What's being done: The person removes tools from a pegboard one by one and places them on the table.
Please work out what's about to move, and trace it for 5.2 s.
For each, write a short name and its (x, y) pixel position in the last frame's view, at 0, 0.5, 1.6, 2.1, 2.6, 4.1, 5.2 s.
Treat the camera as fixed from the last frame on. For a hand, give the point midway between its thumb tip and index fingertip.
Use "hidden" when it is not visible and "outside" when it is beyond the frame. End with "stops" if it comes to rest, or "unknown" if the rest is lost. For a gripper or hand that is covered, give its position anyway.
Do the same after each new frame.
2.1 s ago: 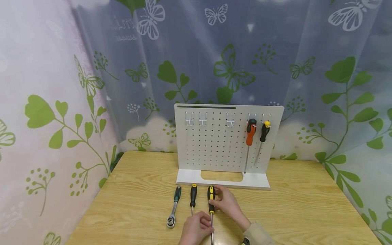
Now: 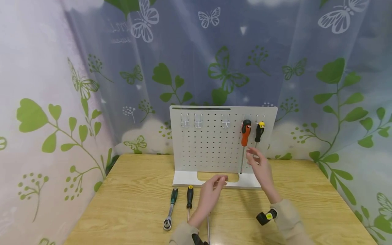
orange and black handled screwdriver: (244, 144) (244, 144) (245, 146) (245, 148) (250, 150) (243, 173) (233, 197)
left hand: (225, 174) (229, 157) (242, 160) (244, 163) (248, 167) (243, 190) (236, 212)
right hand: (245, 148) (248, 137) (246, 132) (246, 133) (249, 134) (240, 153) (231, 177)

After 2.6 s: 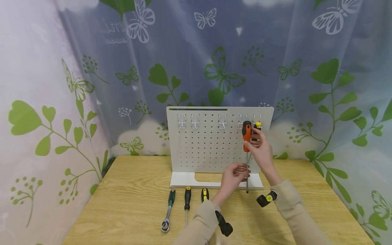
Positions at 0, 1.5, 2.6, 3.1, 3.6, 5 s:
orange and black handled screwdriver: (247, 150) (240, 174) (231, 197) (229, 205) (228, 211) (228, 214)
left hand: (246, 167) (241, 190) (233, 212) (232, 220) (231, 225) (231, 229)
right hand: (245, 134) (237, 153) (228, 177) (226, 185) (224, 191) (225, 194)

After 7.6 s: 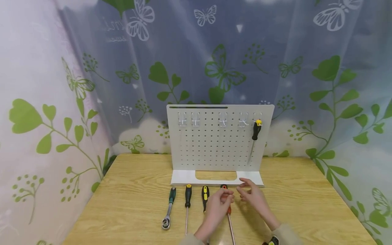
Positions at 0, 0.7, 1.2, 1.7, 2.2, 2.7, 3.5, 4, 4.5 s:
black screwdriver with yellow cap: (254, 140) (254, 140) (254, 140) (253, 141) (255, 143) (256, 145) (261, 148) (261, 153) (261, 160)
left hand: (231, 190) (240, 167) (240, 159) (240, 156) (247, 159) (251, 163) (258, 169) (260, 174) (260, 181)
right hand: (236, 180) (257, 146) (256, 131) (254, 132) (255, 133) (256, 133) (259, 135) (259, 138) (258, 143)

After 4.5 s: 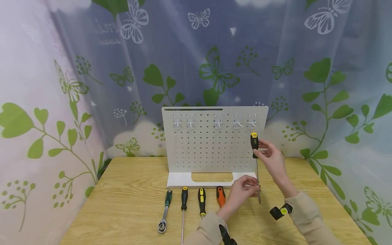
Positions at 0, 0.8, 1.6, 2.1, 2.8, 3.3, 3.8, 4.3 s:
black screwdriver with yellow cap: (256, 161) (253, 170) (248, 179) (247, 186) (246, 194) (246, 200) (245, 206) (246, 211)
left hand: (256, 181) (254, 190) (251, 201) (251, 207) (250, 214) (249, 218) (249, 223) (251, 226)
right hand: (253, 144) (250, 152) (244, 162) (243, 168) (241, 177) (241, 182) (239, 188) (240, 192)

